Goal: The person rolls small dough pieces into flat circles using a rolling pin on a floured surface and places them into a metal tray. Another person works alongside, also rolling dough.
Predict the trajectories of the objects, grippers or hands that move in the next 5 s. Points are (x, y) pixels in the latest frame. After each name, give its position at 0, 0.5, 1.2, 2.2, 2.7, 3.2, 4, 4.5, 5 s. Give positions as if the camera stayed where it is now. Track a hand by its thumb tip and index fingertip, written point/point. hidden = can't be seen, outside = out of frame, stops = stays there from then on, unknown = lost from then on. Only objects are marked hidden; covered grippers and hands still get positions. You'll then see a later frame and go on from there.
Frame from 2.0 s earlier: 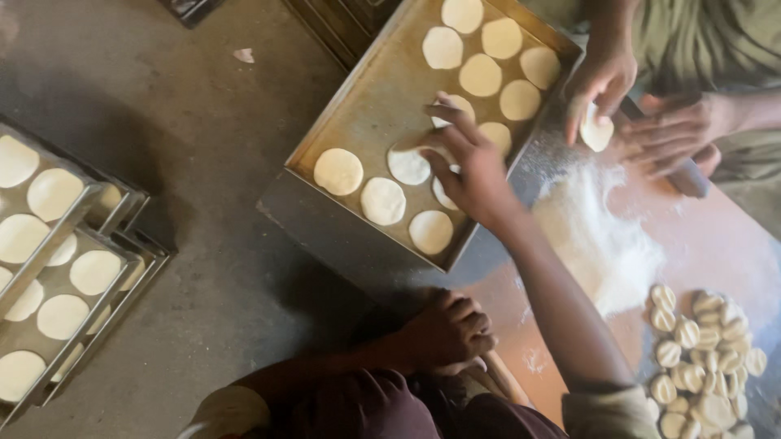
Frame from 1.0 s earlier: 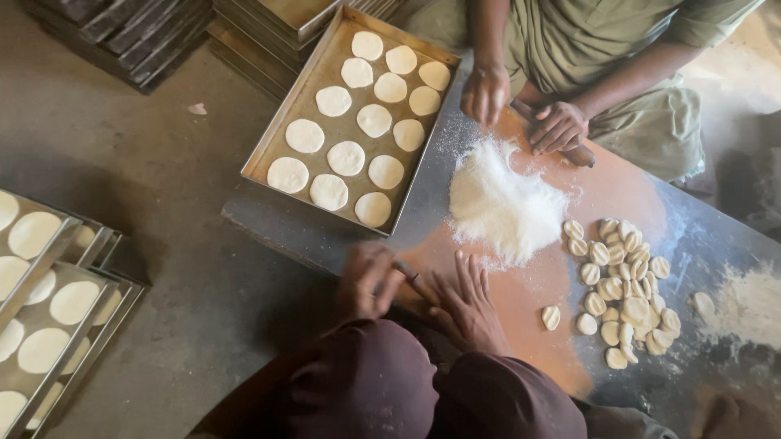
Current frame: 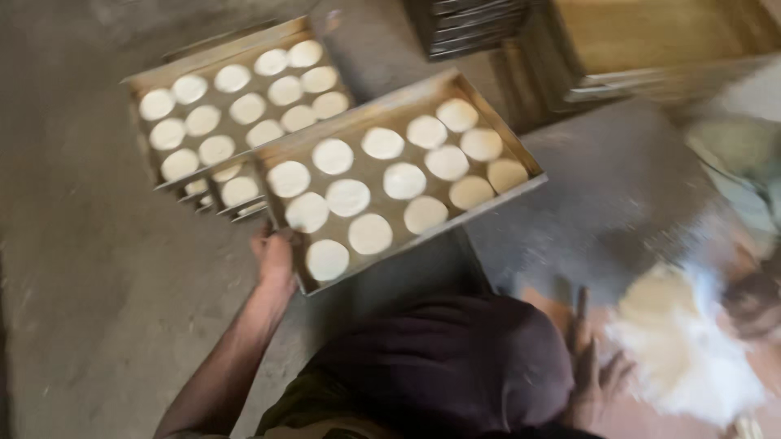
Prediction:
wooden rolling pin with dark tips: (578, 332) (534, 332) (529, 327) (524, 352) (534, 359) (540, 362) (542, 366) (549, 368) (541, 365)
metal tray full of dough circles: (393, 178) (196, 122) hidden hidden hidden hidden hidden hidden hidden
flat dough circle: (348, 196) (205, 145) hidden hidden hidden hidden hidden hidden hidden
small round dough piece: hidden hidden hidden hidden hidden hidden hidden (676, 438) (641, 401)
left hand: (289, 227)/(275, 209) (209, 188)/(214, 171) (455, 236)/(461, 218) (513, 341)/(536, 349) (524, 358)/(542, 357) (527, 360)/(549, 362) (536, 356)/(555, 368) (541, 357)/(559, 371) (534, 366)/(547, 373)
right hand: (573, 376)/(591, 341) outside/(669, 415) outside (576, 422)/(626, 422) outside outside (708, 433)/(756, 426) (676, 424)/(686, 411) (600, 389)/(622, 370)

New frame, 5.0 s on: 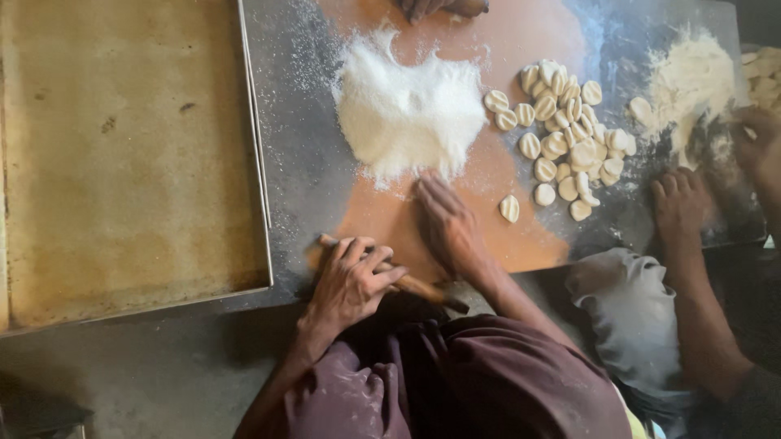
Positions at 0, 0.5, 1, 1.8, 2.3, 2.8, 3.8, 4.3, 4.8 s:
wooden rolling pin with dark tips: (393, 274) (402, 246) (397, 193) (404, 205) (404, 250) (382, 271) (409, 273) (422, 274) (416, 261)
small round dough piece: (460, 196) (421, 202) (422, 212) (417, 222) (423, 236) (413, 243) (236, 256) stops
left hand: (391, 282)/(403, 273) (404, 247)/(405, 239) (418, 214)/(418, 187) (404, 209)/(393, 198) (405, 260)/(400, 241) (395, 289)/(376, 260) (392, 283)/(382, 262) (410, 282)/(433, 267) (395, 268)/(418, 247)
right hand: (435, 221)/(426, 190) (459, 223)/(447, 189) (441, 238)/(449, 198) (430, 224)/(450, 177) (441, 230)/(438, 212) (430, 248)/(421, 225) (299, 249)/(274, 229) (433, 225)/(463, 178) (545, 158)/(544, 135)

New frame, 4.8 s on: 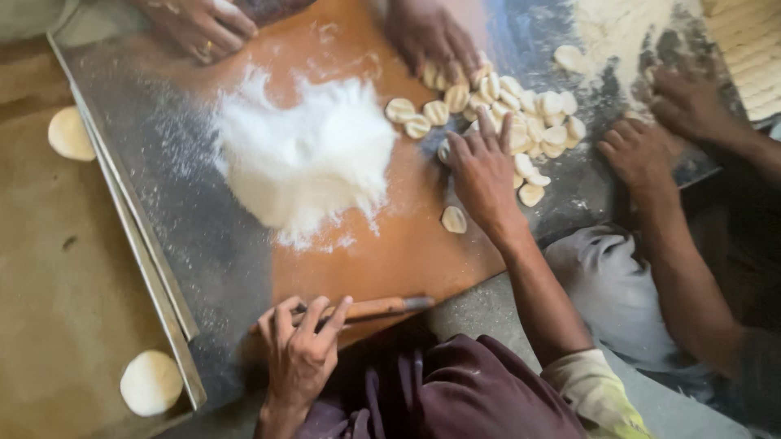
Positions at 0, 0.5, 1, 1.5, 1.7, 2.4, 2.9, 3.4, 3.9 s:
wooden rolling pin with dark tips: (351, 311) (354, 320) (353, 321) (328, 243) (337, 286) (342, 284) (336, 298) (326, 322) (317, 342)
small round dough piece: (447, 151) (404, 194) (356, 242) (352, 248) (362, 262) (371, 274) (364, 295) (358, 285) (224, 305)
left hand: (333, 324)/(348, 298) (347, 331)/(359, 313) (350, 328)/(360, 316) (329, 247)/(317, 231) (341, 297)/(326, 271) (348, 292)/(330, 273) (346, 304)/(331, 289) (326, 335)/(310, 315) (318, 354)/(301, 326)
right hand: (463, 160)/(454, 136) (338, 254)/(312, 241) (370, 298)/(354, 259) (367, 273)/(362, 233) (392, 289)/(376, 271) (391, 288)/(376, 256) (363, 263)/(341, 238) (369, 280)/(357, 268) (223, 306)/(207, 302)

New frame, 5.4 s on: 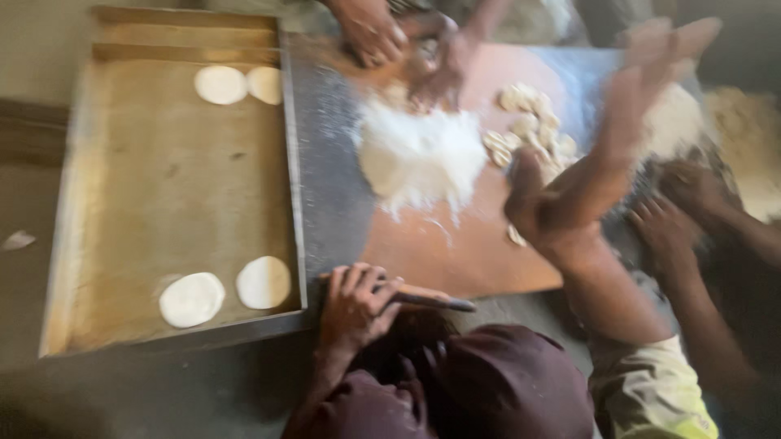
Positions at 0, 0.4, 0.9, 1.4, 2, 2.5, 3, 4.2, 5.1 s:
wooden rolling pin with dark tips: (400, 293) (402, 287) (423, 270) (411, 278) (400, 281) (424, 287) (413, 213) (419, 281) (442, 290)
small round dough piece: (532, 194) (532, 194) (532, 194) (532, 191) (486, 208) (444, 222) (437, 225) (445, 249) (78, 367)
left hand: (399, 304)/(396, 277) (403, 304)/(411, 280) (419, 273)/(426, 260) (409, 289)/(420, 270) (403, 294)/(411, 276) (432, 300)/(436, 286) (428, 213)/(422, 206) (424, 297)/(423, 271) (426, 358)/(419, 354)
right hand: (493, 169)/(548, 114) (452, 275)/(468, 228) (450, 193)/(456, 157) (535, 182)/(527, 150) (427, 214)/(411, 197) (451, 257)/(445, 228) (443, 227)/(465, 185) (471, 268)/(469, 246) (185, 334)/(143, 325)

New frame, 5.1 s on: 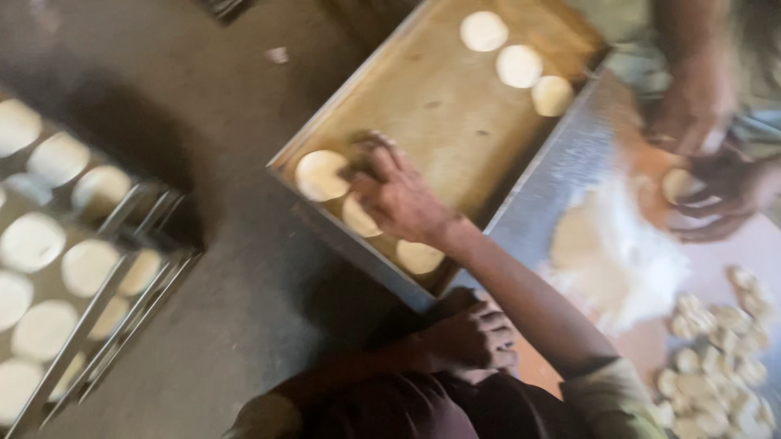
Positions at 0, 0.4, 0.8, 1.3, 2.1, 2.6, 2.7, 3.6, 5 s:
wooden rolling pin with dark tips: (555, 320) (564, 332) (574, 288) (553, 313) (577, 249) (551, 303) (548, 312) (539, 317) (596, 328)
small round dough piece: (322, 174) (374, 186) stops
small round dough piece: (680, 302) (680, 302) (680, 302) (597, 248) (574, 280) (571, 285) (577, 288) (566, 287) (493, 189)
small round dough piece: hidden hidden hidden (696, 313) (696, 313) (696, 313) (696, 313) (696, 313) (732, 331)
left hand: (511, 365)/(509, 357) (542, 328)/(573, 328) (555, 289)/(582, 283) (541, 319)/(572, 313) (584, 264)/(592, 259) (540, 305)/(563, 294) (535, 313)/(558, 302) (530, 322)/(540, 306) (583, 318)/(607, 320)
right hand: (368, 204)/(351, 176) (656, 327)/(661, 309) (724, 305)/(729, 282) (614, 276)/(630, 247) (604, 293)/(637, 268) (606, 297)/(615, 271) (608, 296)/(615, 272) (594, 297)/(599, 284) (730, 357)/(752, 334)

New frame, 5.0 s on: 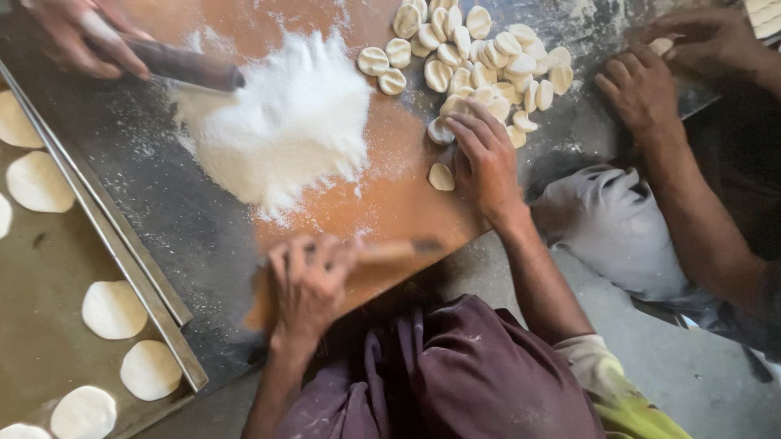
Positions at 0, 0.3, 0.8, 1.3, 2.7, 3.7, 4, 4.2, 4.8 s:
wooden rolling pin with dark tips: (354, 255) (322, 277) (317, 313) (303, 256) (300, 290) (350, 286) (364, 285) (312, 239) (322, 296)
small round dough piece: (442, 129) (411, 155) (362, 196) (315, 235) (313, 233) (69, 358) stops
small round dough piece: hidden hidden (443, 115) (443, 115) (443, 115) (443, 115) (443, 115) (443, 115) (336, 169)
left hand: (339, 258)/(352, 242) (300, 294)/(314, 269) (310, 321)/(314, 302) (310, 264)/(302, 248) (306, 306)/(292, 287) (330, 309)/(318, 290) (350, 280)/(361, 264) (312, 252)/(318, 235) (324, 307)/(328, 284)
right hand: (455, 157)/(442, 127) (437, 153)/(419, 117) (294, 235)/(261, 215) (332, 252)/(326, 206) (333, 243)/(324, 222) (225, 329)/(175, 335) (460, 188)/(454, 166) (466, 143)/(468, 114) (347, 212)/(333, 180)

